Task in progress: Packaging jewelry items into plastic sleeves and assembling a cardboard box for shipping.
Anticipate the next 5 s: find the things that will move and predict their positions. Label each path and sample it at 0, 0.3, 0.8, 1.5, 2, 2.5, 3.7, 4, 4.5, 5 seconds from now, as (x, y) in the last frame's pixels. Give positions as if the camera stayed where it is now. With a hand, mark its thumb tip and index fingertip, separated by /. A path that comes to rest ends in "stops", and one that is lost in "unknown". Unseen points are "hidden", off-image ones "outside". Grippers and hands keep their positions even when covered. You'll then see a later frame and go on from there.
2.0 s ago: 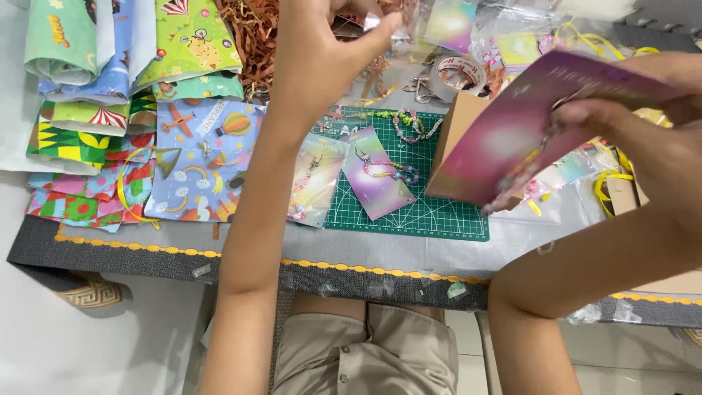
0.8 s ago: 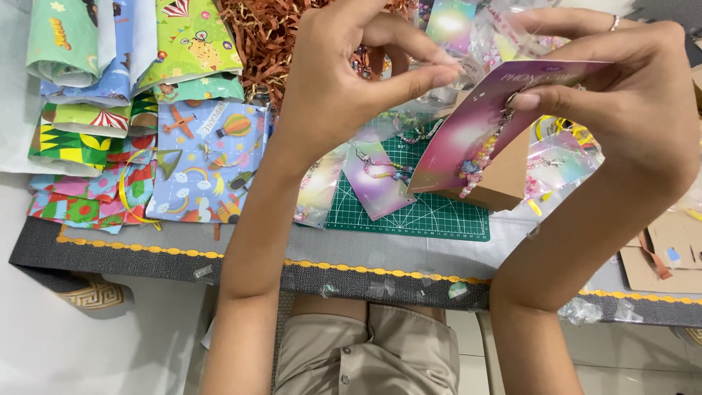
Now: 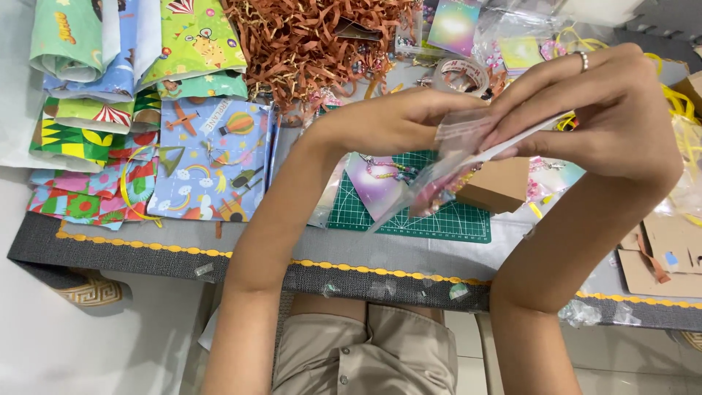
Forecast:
pink phone strap card with beaded charm: (477, 165) (477, 181) (482, 165) (484, 156) (521, 136) (516, 123) (495, 108) (521, 84) (530, 25) (532, 27)
clear plastic sleeve: (433, 170) (431, 181) (431, 170) (406, 167) (438, 71) (446, 79) (447, 96) (439, 96) stops
left hand: (461, 136)/(501, 121) (448, 149)/(484, 151) (473, 142)/(478, 138) (480, 113)/(481, 118) (421, 55)/(411, 47) (440, 77)/(443, 63) (478, 84)/(468, 55) (455, 70)/(454, 37) (440, 83)/(436, 52) (448, 71)/(440, 39)
right hand: (494, 150)/(494, 138) (500, 152)/(498, 147) (506, 137)/(502, 142) (516, 128)/(520, 126) (555, 109)/(566, 86) (517, 91)/(543, 94) (488, 87)/(510, 79) (523, 63)/(544, 51) outside/(594, 24) outside

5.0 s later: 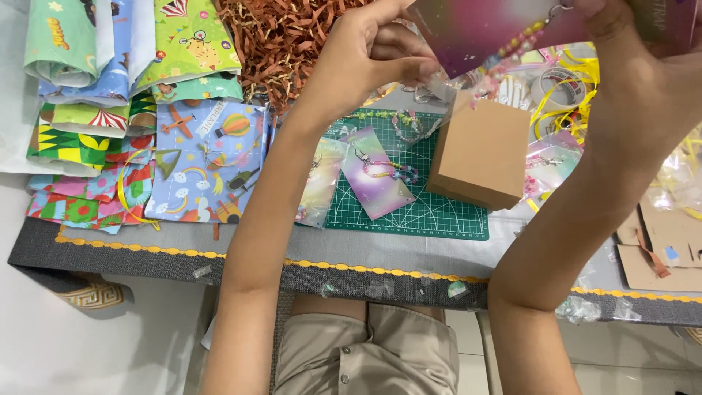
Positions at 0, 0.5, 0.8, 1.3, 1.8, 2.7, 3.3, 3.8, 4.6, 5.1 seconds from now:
pink phone strap card with beaded charm: (526, 22) (534, 29) (524, 35) (507, 53) (444, 36) (444, 34) (454, 38) (456, 52) stops
clear plastic sleeve: (433, 97) (433, 89) (427, 97) (422, 116) (414, 114) (411, 107) (416, 107) (418, 113) (415, 117) (412, 121)
left hand: (442, 69)/(434, 36) (439, 65)/(439, 20) (443, 68)/(442, 23) (456, 76)/(457, 35) (415, 9)/outside (419, 4)/outside (429, 13)/(423, 11) (448, 41)/(443, 38) (442, 27)/(435, 27) (446, 37)/(439, 32)
right hand: outside outside outside (510, 21)/(534, 28) outside (439, 75)/(470, 116) (435, 66)/(443, 75) outside/(505, 13) (452, 56)/(459, 51) outside/(488, 2)

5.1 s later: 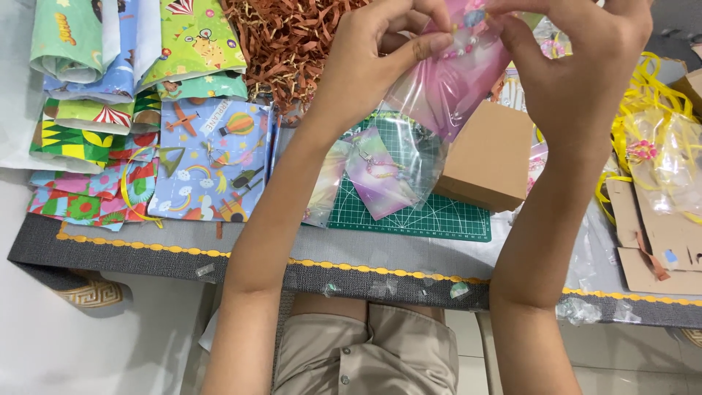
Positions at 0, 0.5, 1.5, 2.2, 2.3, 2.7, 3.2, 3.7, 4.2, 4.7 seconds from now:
pink phone strap card with beaded charm: (463, 57) (462, 53) (448, 75) (449, 68) (449, 70) (449, 97) (455, 101) (437, 58) (429, 58) (450, 89)
clear plastic sleeve: (419, 123) (420, 118) (437, 90) (446, 71) (446, 73) (451, 88) (455, 93) (437, 58) (429, 61) (450, 89)
left hand: (455, 40)/(447, 36) (448, 30)/(441, 26) (450, 35)/(428, 15) (444, 20)/(452, 9) (446, 21)/(452, 14) (462, 39)/(461, 13) (467, 56)/(478, 48) outside outside (451, 41)/(452, 5)
right hand: (501, 2)/(496, 7) outside outside (523, 9)/(523, 12) (524, 4)/(520, 7) (520, 0)/(522, 6) outside/(496, 9) (544, 8)/(488, 41) (485, 87)/(482, 59) (489, 32)/(492, 23)

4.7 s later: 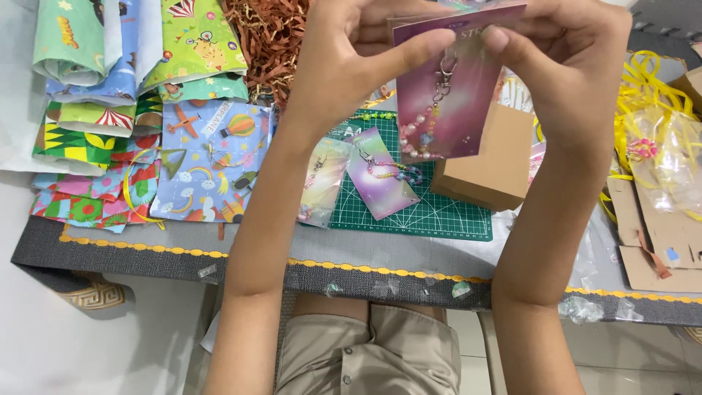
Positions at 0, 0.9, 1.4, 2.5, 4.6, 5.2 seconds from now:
pink phone strap card with beaded charm: (448, 88) (455, 99) (492, 66) (513, 75) (416, 187) (416, 187)
clear plastic sleeve: (448, 88) (455, 95) (492, 66) (513, 75) (416, 187) (416, 187)
purple-green keychain card with beaded charm: (382, 173) (382, 173) (382, 173) (385, 101) (302, 74) (339, 84)
left hand: (447, 40)/(448, 4) (433, 32)/(445, 49) (404, 54)/(412, 52) (391, 56)/(393, 56) outside/(187, 4) outside/(284, 24)
right hand: (486, 31)/(488, 22) (510, 15)/(507, 23) outside/(580, 7) (565, 11)/(576, 32) (604, 73)/(598, 64) (514, 83)/(512, 68)

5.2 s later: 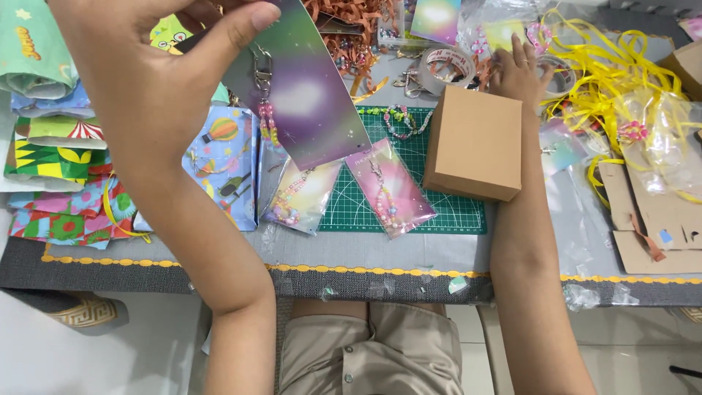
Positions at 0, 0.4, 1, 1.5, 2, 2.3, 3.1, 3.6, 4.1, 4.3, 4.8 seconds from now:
purple-green keychain card with beaded charm: (302, 88) (302, 92) (320, 90) (325, 93) (377, 127) (387, 189) (435, 133) (459, 127) (454, 126) (453, 127) (434, 144)
clear plastic sleeve: hidden hidden hidden hidden (628, 33) (533, 30) (501, 28) (459, 10) (443, 12) (454, 15) (419, 31)
left hand: outside/(242, 24) outside (312, 9)/(298, 12) (324, 17)/(310, 20) (390, 60)/(369, 66) (402, 112)/(402, 105) (432, 60)/(428, 52) (428, 65)/outside (414, 12)/outside outside outside
right hand: (498, 70)/(495, 55) (494, 64)/(495, 52) (500, 67)/(514, 38) (518, 45)/(531, 8) outside/(624, 24) (693, 37)/outside (535, 91)/(498, 85) (471, 82)/(479, 87) (469, 88)/(524, 116) (466, 91)/(512, 118) (449, 116)/(447, 117)

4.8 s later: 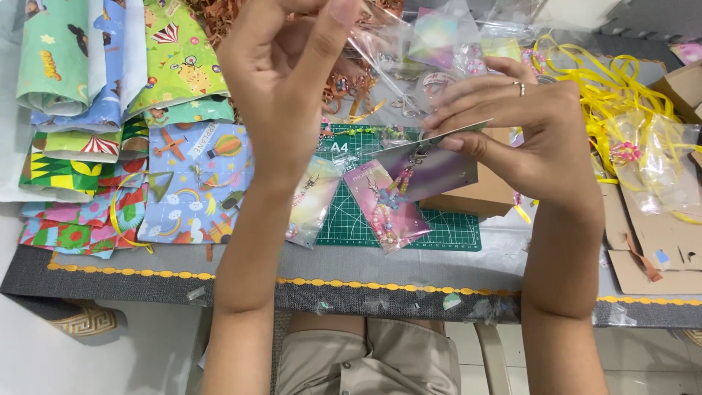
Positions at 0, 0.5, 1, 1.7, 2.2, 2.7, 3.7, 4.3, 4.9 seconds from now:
purple-green keychain card with beaded charm: (426, 165) (450, 161) (462, 163) (466, 173) (494, 184) (544, 82) (505, 116) (539, 89) (559, 95)
clear plastic sleeve: (406, 66) (424, 63) (427, 91) (427, 87) (408, 70) (406, 90) (396, 107) (413, 121) (445, 160)
left hand: (345, 7)/(343, 9) (344, 9)/outside (403, 38)/(398, 40) (388, 33)/(370, 26) (383, 15)/(381, 33) (391, 24)/(380, 42) (404, 47)/(388, 65) (428, 78)/(435, 92) (467, 108)/(477, 129)
right hand: (437, 139)/(436, 140) (455, 135)/(454, 132) (468, 135)/(467, 147) (476, 150)/(469, 143) (480, 156)/(469, 146) (634, 21)/outside (502, 88)/(516, 91) (613, 60)/(652, 60) (675, 72)/(672, 75)

